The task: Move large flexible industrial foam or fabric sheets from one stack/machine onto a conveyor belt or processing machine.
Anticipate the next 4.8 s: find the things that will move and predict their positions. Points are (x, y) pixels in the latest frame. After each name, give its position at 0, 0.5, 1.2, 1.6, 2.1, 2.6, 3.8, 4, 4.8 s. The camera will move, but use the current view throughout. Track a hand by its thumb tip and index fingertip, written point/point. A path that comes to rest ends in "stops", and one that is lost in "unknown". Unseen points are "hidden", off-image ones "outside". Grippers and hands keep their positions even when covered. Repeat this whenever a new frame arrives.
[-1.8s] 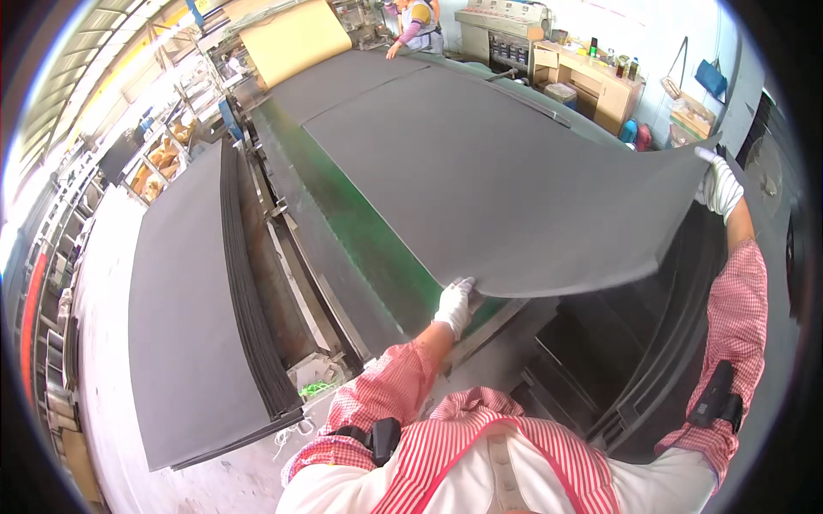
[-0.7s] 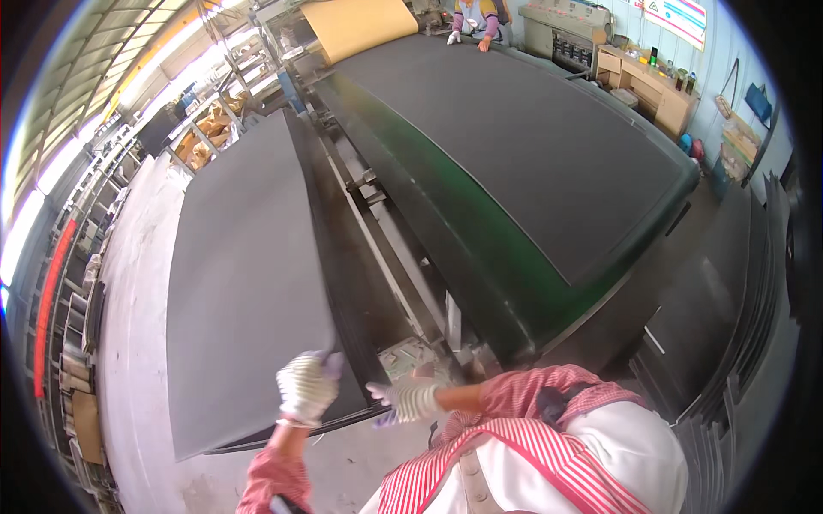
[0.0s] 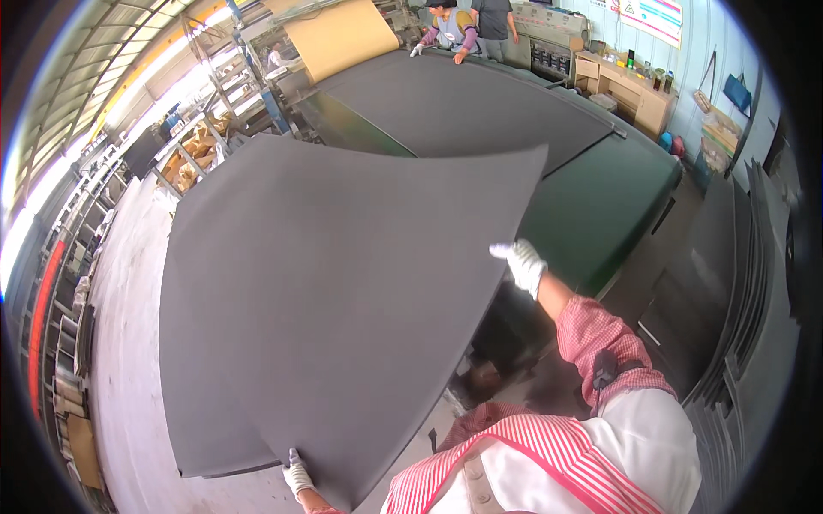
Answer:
dark grey foam sheet: (347, 283) (478, 189) (636, 196) (624, 192) (602, 176) (448, 67) stops
dark grey foam sheet: hidden (282, 290) (282, 290) (282, 290) (282, 290) (282, 290) (307, 291) (327, 286) (594, 192)
left hand: (292, 449)/(288, 458) (368, 370)/(380, 360) (608, 284)/(614, 290) (619, 306)/(623, 311) (557, 283)/(561, 285) (350, 398)/(312, 403) (258, 420)/(231, 428) (282, 424)/(293, 428) (527, 278)/(536, 279)
right hand: (492, 242)/(488, 240) (632, 84)/(622, 84) unknown

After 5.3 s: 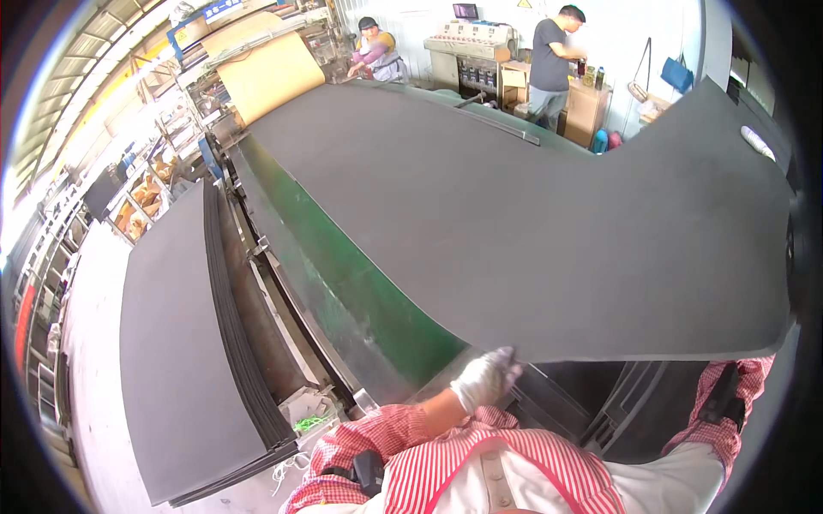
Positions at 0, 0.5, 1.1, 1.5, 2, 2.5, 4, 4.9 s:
dark grey foam sheet: (502, 225) (488, 210) (402, 208) stops
dark grey foam sheet: (177, 347) (177, 347) (177, 347) (177, 347) (170, 351) (193, 360) (445, 226) (446, 205)
left hand: (503, 349)/(506, 350) (483, 329)/(483, 335) (278, 438)/(247, 430) (280, 456)/(249, 440) (218, 438)/(216, 436) (268, 426)/(261, 413) (383, 309)/(394, 308) (439, 312)/(434, 306)
right hand: (740, 127)/(721, 129) (709, 152)/(691, 159) (525, 262)/(506, 228) (295, 388)/(308, 398) (335, 435)/(331, 438) (301, 396)/(297, 399) (632, 43)/(625, 48) (641, 104)/(642, 103)

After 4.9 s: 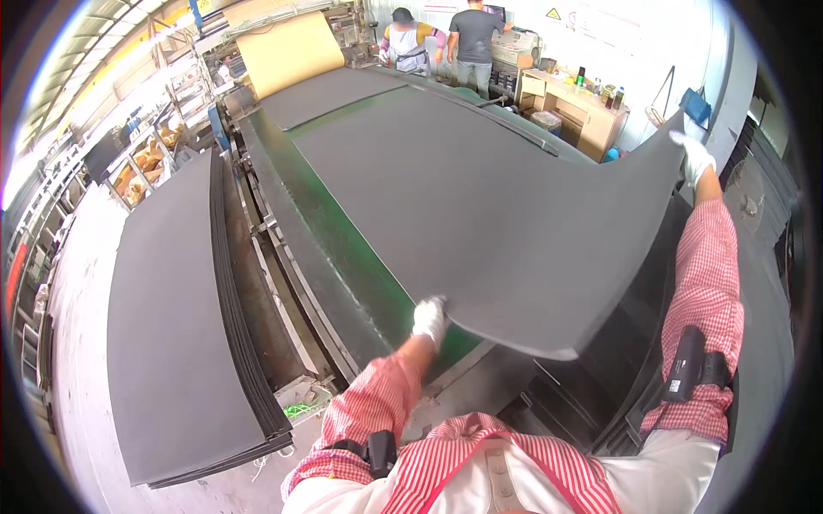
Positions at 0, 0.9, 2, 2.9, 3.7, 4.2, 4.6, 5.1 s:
dark grey foam sheet: (476, 199) (320, 96) (320, 96) (320, 96) (320, 96) hidden hidden hidden
dark grey foam sheet: (170, 321) (161, 331) (216, 323) (370, 250) (459, 246) (342, 100) stops
left hand: (452, 307)/(447, 301) (254, 445)/(247, 437) (157, 432)/(149, 432) (292, 373)/(307, 369) (472, 361)/(476, 367) (362, 353)/(333, 335) (267, 421)/(245, 412) (278, 383)/(265, 372)
right hand: (672, 130)/(672, 129) (284, 429)/(287, 439) (363, 296)/(360, 292) (530, 270)/(530, 262) (675, 259)/(654, 248) (568, 261)/(593, 252) (345, 379)/(348, 356) (263, 411)/(250, 417)

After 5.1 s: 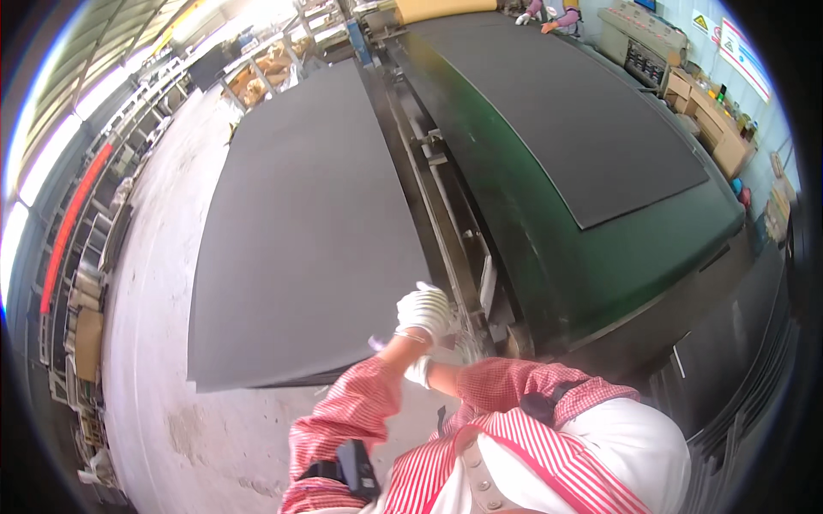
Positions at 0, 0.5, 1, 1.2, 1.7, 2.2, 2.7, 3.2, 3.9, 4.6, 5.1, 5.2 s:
dark grey foam sheet: (302, 225) (393, 225) (544, 203) (597, 184) (711, 229) (763, 234) (667, 189) (543, 60) stops
dark grey foam sheet: hidden hidden (341, 206) (341, 206) (341, 206) (341, 206) (341, 206) (341, 206) (304, 215) (356, 210) (468, 223) (516, 215)
left hand: (434, 305)/(419, 290) (302, 384)/(292, 397) (371, 357)/(379, 357) (478, 291)/(486, 290) (590, 289)/(589, 295) (627, 359)/(628, 368) (603, 277)/(591, 272) (561, 221)/(531, 216) (357, 323)/(348, 300) (283, 316)/(264, 311) (306, 417)/(308, 426) (322, 407)/(324, 414)
right hand: (398, 333)/(377, 336) (538, 256)/(545, 254) (698, 246)/(691, 243) (694, 267)/(687, 259) (786, 289)/(782, 273) unknown

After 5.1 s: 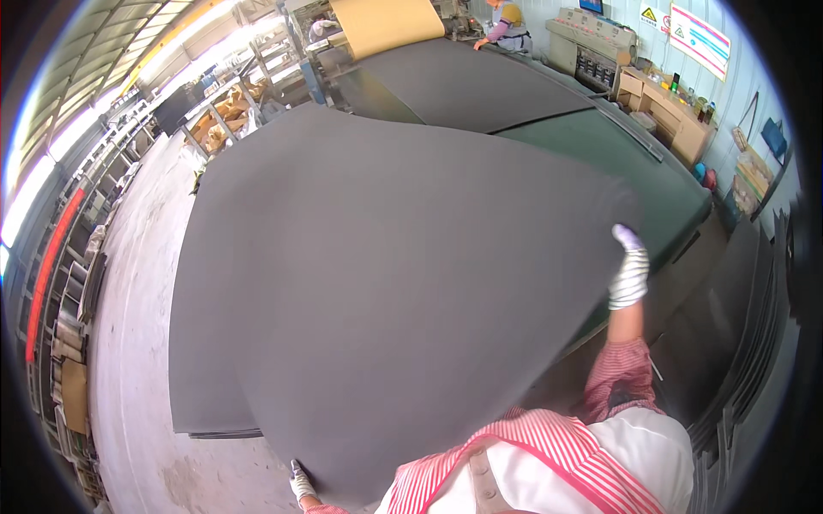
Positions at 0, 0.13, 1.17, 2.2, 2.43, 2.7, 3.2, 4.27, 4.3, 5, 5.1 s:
dark grey foam sheet: (405, 270) (456, 255) (638, 218) (525, 62) stops
dark grey foam sheet: (203, 341) (203, 341) (203, 341) (203, 341) (253, 266) (271, 287) (350, 274) (650, 228) (651, 228) (637, 228) (659, 229)
left hand: (291, 460)/(295, 468) (304, 449)/(308, 456) (579, 336)/(578, 340) (366, 386)/(350, 375) (319, 348)/(312, 351) (431, 366)/(422, 351) (289, 429)/(289, 441) (552, 322)/(559, 323) (551, 314)/(557, 315) (516, 283)/(516, 286) (528, 277)/(526, 280)
right hand: (619, 236)/(611, 226) (659, 241)/(652, 235) (758, 261)/(749, 247) (484, 337)/(483, 325) (401, 383)/(396, 383) (396, 366)/(390, 370) (475, 326)/(481, 308) (697, 286)/(686, 272) (707, 287)/(696, 273) (726, 265)/(737, 247) (733, 291)/(744, 274)

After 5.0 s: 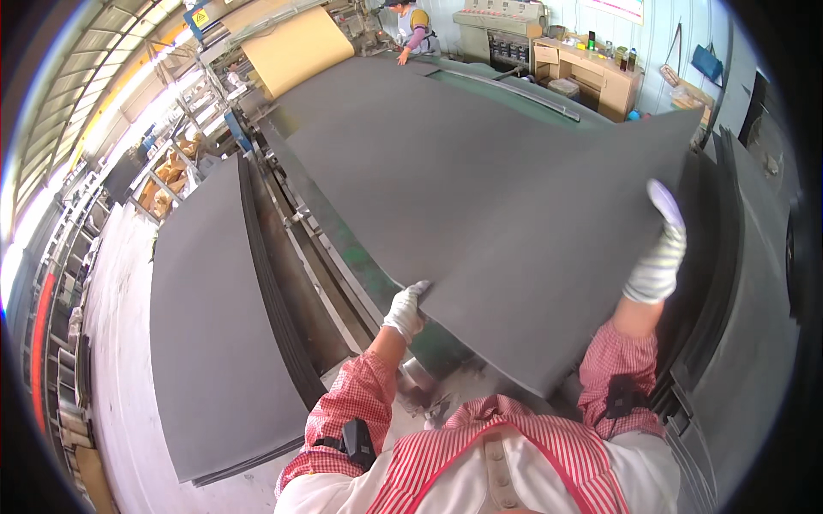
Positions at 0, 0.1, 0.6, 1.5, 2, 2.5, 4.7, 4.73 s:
dark grey foam sheet: (476, 206) (496, 201) (500, 163) (260, 178) (260, 178) (260, 178) hidden hidden
dark grey foam sheet: (212, 321) (212, 321) (212, 321) (196, 330) (233, 316) (305, 297) (458, 169) (458, 169)
left hand: (432, 283)/(434, 285) (440, 274)/(442, 277) (457, 242)/(468, 251) (270, 401)/(267, 401) (302, 382)/(293, 366) (292, 453)/(302, 456) (327, 408)/(299, 403) (326, 412)/(299, 406)
right hand: (643, 207)/(652, 183) (661, 232)/(670, 211) (658, 187)/(650, 171) (364, 391)/(363, 387) (362, 351)/(364, 343) (458, 274)/(463, 263) (567, 238)/(584, 229) (538, 244)/(554, 231)

